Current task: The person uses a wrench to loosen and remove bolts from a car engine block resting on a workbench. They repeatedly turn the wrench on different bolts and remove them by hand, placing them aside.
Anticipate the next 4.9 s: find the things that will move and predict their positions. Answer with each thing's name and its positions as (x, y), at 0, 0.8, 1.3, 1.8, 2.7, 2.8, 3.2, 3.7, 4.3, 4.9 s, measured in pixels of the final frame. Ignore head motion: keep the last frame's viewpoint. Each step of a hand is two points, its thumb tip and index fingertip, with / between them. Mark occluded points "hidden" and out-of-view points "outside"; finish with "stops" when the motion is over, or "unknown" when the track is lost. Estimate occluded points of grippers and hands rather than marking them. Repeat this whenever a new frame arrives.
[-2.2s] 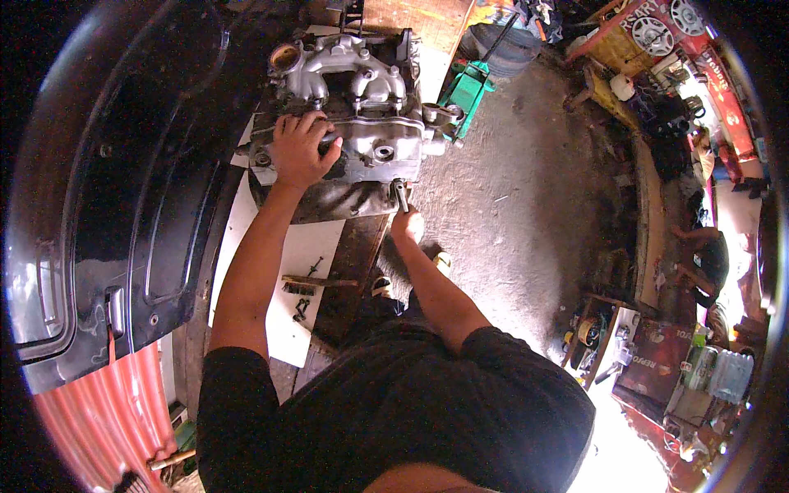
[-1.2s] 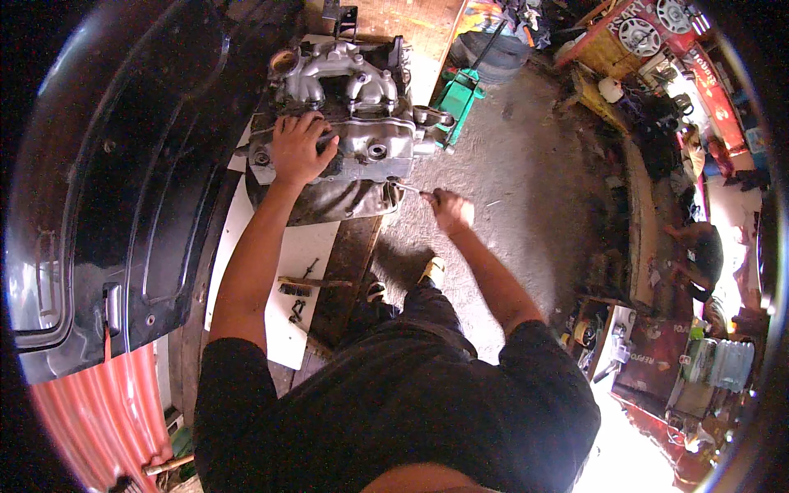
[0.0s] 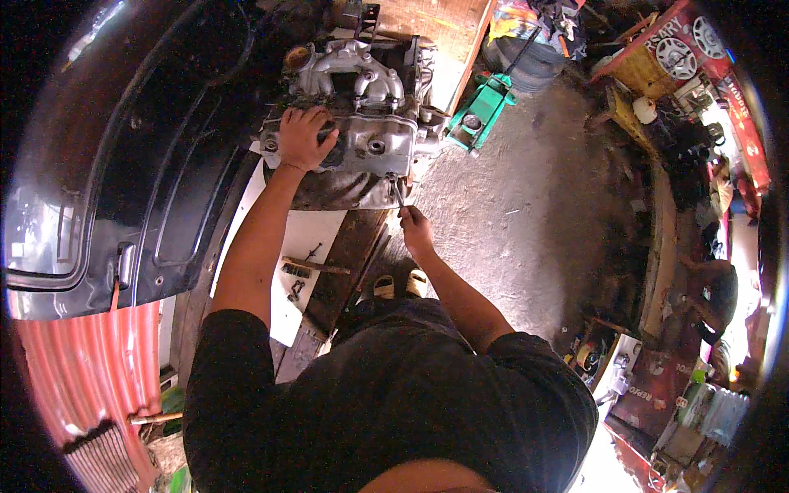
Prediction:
metal socket wrench: (401, 201) (407, 199) (424, 181) (421, 162) (404, 199) (407, 196) (414, 168) (425, 194) (404, 198) (423, 180)
right hand: (402, 209)/(400, 218) (409, 205)/(408, 209) (428, 189)/(433, 187) (427, 172)/(440, 176) (405, 202)/(405, 210) (408, 200)/(411, 204) (422, 172)/(437, 170) (427, 199)/(429, 211) (405, 203)/(403, 217) (428, 183)/(441, 186)

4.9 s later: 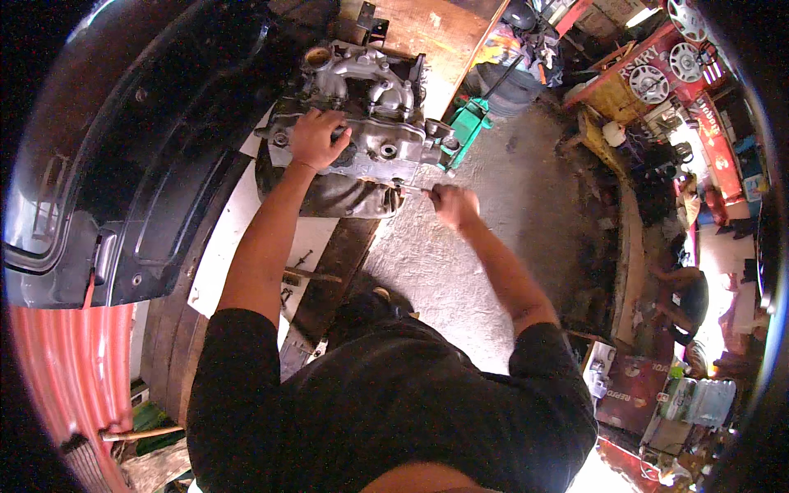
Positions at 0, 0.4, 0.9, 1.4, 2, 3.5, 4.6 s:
metal socket wrench: (419, 190) (422, 178) (401, 208) (405, 203) (412, 181) (414, 199) (397, 209)
right hand: (424, 193)/(434, 197) (427, 183)/(439, 188) (401, 215)/(397, 227) (410, 208)/(409, 216) (423, 182)/(428, 184) (416, 202)/(421, 205) (399, 214)/(392, 223)

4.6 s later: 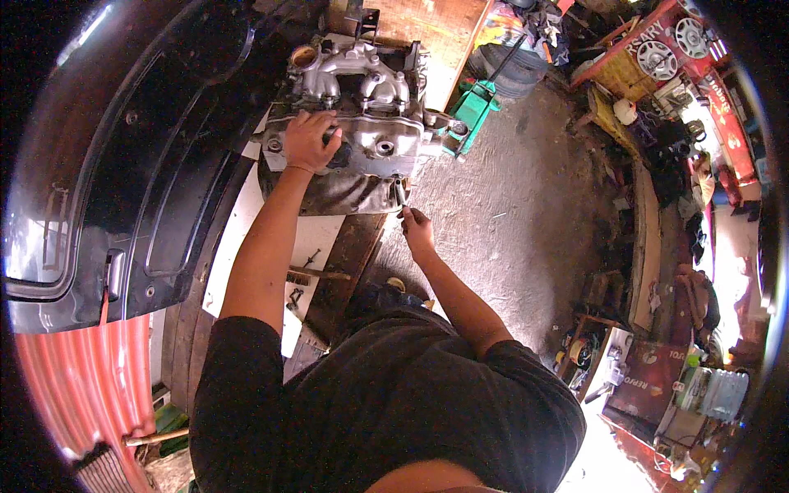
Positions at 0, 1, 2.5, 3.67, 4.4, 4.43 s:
metal socket wrench: (403, 202) (427, 170) (411, 193) (399, 200) (422, 188) (423, 185)
right hand: (405, 208)/(399, 217) (434, 177)/(440, 178) (411, 199)/(413, 200) (397, 206)/(392, 218) (426, 194)/(431, 195) (427, 189)/(434, 190)

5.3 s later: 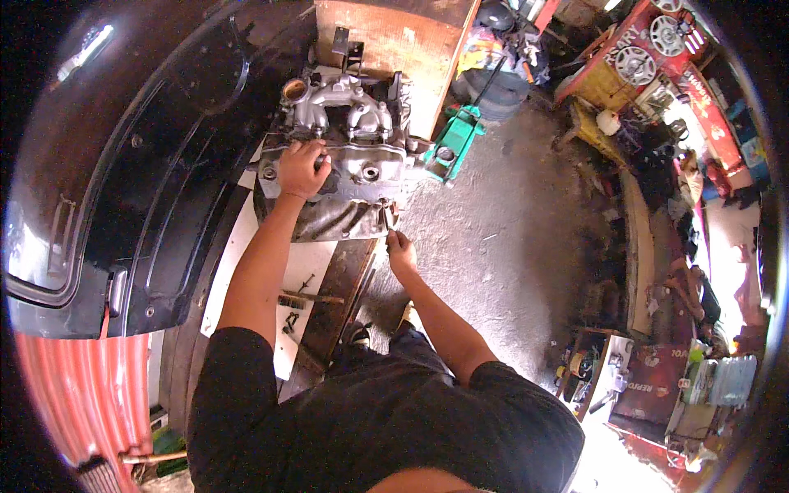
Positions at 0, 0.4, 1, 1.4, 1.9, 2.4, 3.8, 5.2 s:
metal socket wrench: (391, 224) (383, 230) (391, 227) (406, 199) (408, 224) (392, 226) (405, 232) (396, 194)
right hand: (388, 233)/(385, 244) (383, 234)/(379, 239) (392, 228)/(392, 235) (415, 201)/(424, 202) (409, 230)/(409, 239) (392, 231)/(386, 242) (408, 243)/(405, 250) (413, 203)/(424, 206)

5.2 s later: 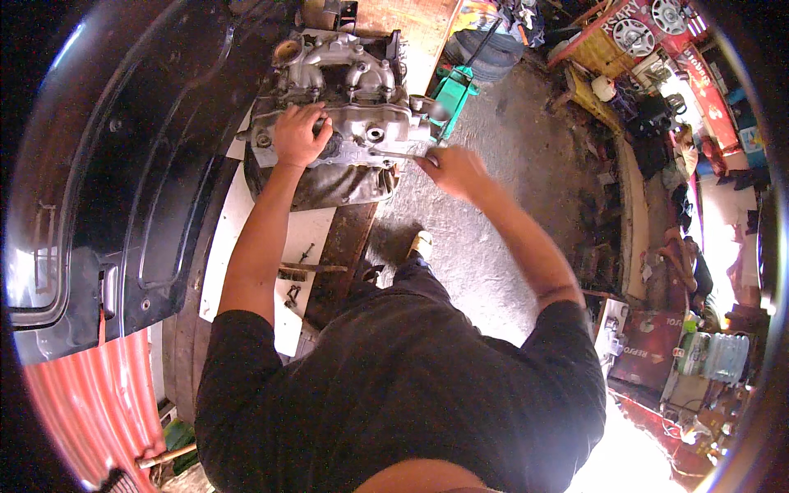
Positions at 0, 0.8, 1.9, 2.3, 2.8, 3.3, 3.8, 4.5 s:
metal socket wrench: (402, 155) (398, 190) (398, 185) (398, 188) (418, 166) (417, 178) (398, 189) (405, 158)
right hand: (420, 164)/(430, 168) (400, 197)/(401, 209) (400, 190)/(402, 209) (400, 196)/(402, 214) (420, 169)/(438, 171) (417, 184)/(423, 199) (399, 195)/(399, 213) (412, 155)/(424, 152)

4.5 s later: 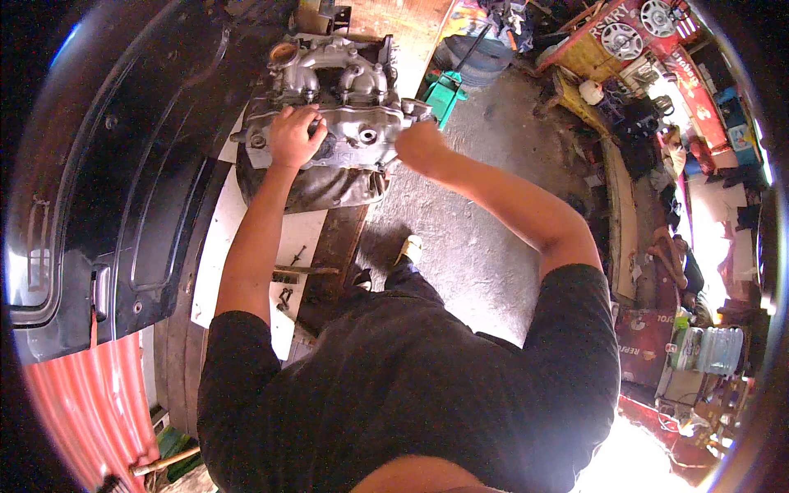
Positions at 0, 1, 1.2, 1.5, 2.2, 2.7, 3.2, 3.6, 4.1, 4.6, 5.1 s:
metal socket wrench: (393, 160) (389, 191) (388, 193) (390, 193) (405, 172) (394, 183) (383, 193) (385, 192) (400, 161) (406, 178) (385, 192)
right hand: (400, 158)/(412, 155) (392, 199)/(394, 213) (392, 199)/(393, 212) (393, 201)/(395, 209) (409, 175)/(427, 179) (401, 186)/(412, 189) (386, 202)/(384, 216) (386, 197)/(383, 207) (411, 161)/(421, 159) (410, 185)/(416, 194) (387, 199)/(382, 212)

